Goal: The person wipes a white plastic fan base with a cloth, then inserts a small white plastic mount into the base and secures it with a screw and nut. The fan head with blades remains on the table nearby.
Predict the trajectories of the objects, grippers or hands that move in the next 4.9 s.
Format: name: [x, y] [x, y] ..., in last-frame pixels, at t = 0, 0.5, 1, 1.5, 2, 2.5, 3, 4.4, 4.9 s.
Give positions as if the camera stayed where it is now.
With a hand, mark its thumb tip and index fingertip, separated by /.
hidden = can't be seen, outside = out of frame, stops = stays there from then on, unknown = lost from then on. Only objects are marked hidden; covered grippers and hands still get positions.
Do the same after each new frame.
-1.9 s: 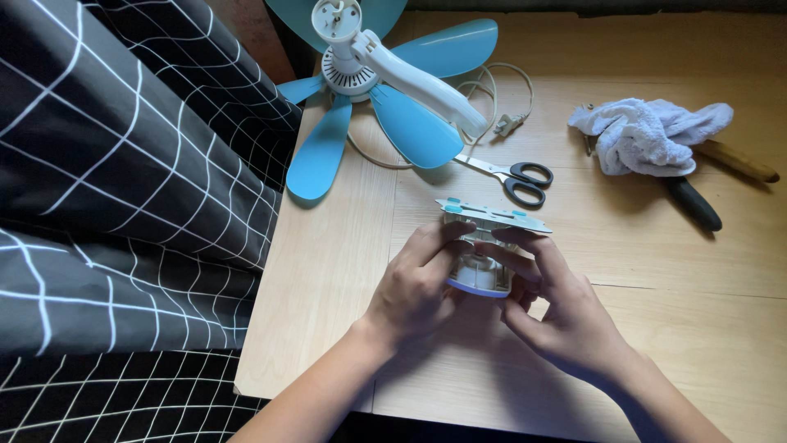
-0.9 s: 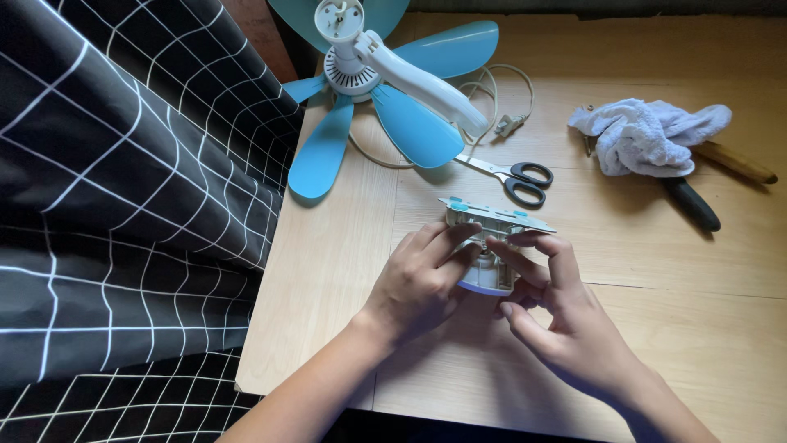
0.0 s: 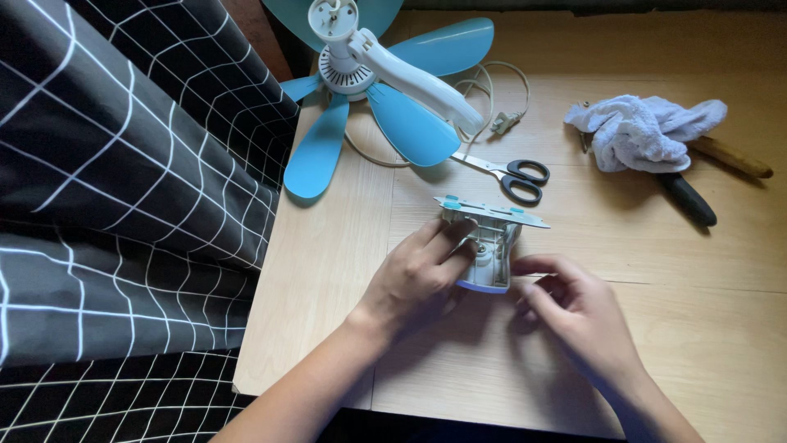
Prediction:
white plastic fan clip base: [484, 246] [483, 238] [473, 206] [452, 188] [467, 235] [466, 238] [464, 242] [473, 232] [471, 236]
small metal screw: hidden hidden [495, 276] [492, 243] [497, 223] [488, 229] [491, 220] [541, 298] [526, 256]
left hand: [454, 273]/[471, 247] [455, 265]/[470, 246] [462, 251]/[469, 226] [468, 212]/[461, 198] [444, 224]/[438, 243] [448, 223]/[450, 236] [449, 223]/[459, 232] [456, 226]/[462, 233] [452, 228]/[459, 239]
right hand: [525, 288]/[514, 269] [488, 290]/[498, 276] [494, 285]/[496, 276] [508, 258]/[504, 248] [519, 245]/[514, 235] [505, 255]/[502, 241] [501, 239]/[499, 226] [549, 275]/[544, 247] [539, 263]/[535, 250]

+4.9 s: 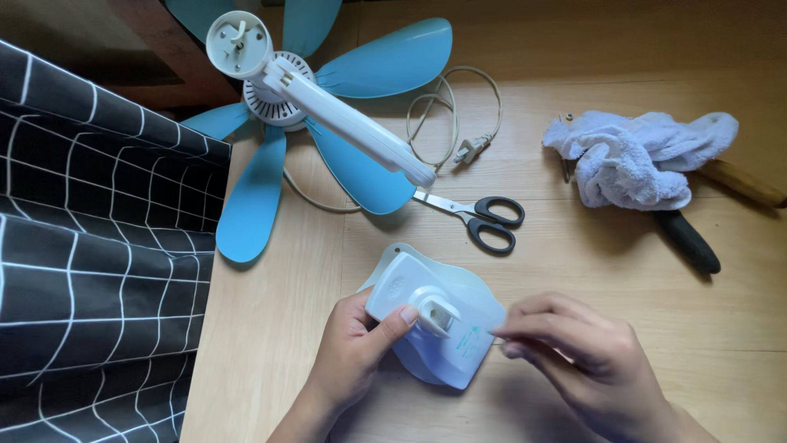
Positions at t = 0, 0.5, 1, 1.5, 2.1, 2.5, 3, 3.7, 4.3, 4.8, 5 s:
small metal screw: [498, 341] [436, 311] hidden hidden hidden hidden hidden hidden hidden hidden hidden
right hand: [513, 351]/[507, 336] [472, 332]/[453, 313] [467, 332]/[398, 293] [454, 332]/[398, 283] [436, 328]/[406, 289] [451, 328]/[407, 295] [447, 329]/[425, 304] [478, 337]/[466, 314] [466, 376]/[455, 319] [462, 376]/[452, 323] [468, 370]/[457, 325]

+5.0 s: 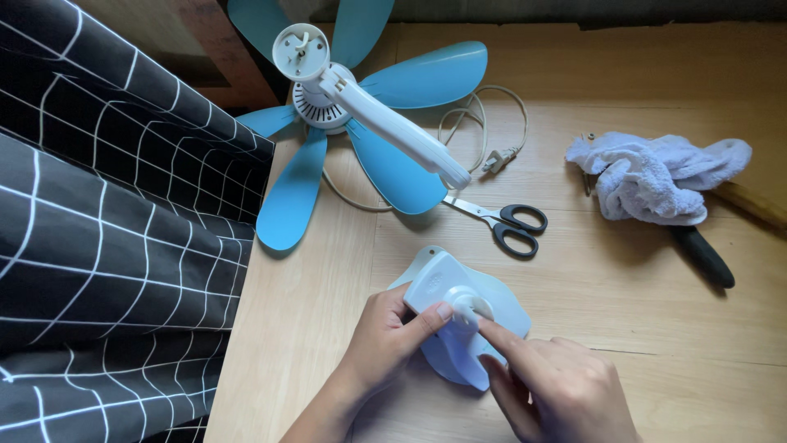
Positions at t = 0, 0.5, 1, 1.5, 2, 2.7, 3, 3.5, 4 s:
white plastic fan clip base: [462, 316] [457, 315] [468, 319] [466, 319] [462, 326] [457, 336] stops
left hand: [444, 308]/[451, 311] [443, 308]/[448, 307] [449, 314]/[454, 307] [446, 312]/[453, 302] [461, 357]/[458, 309] [453, 353]/[450, 307] [459, 362]/[451, 310] [473, 370]/[419, 267] [460, 362]/[392, 266]
right hand: [491, 363]/[482, 318] [490, 385]/[477, 315] [516, 342]/[519, 306] [488, 324]/[477, 288] [479, 327]/[469, 278] [473, 350]/[477, 292] [478, 366]/[469, 281] [489, 340]/[471, 281] [487, 340]/[472, 299]

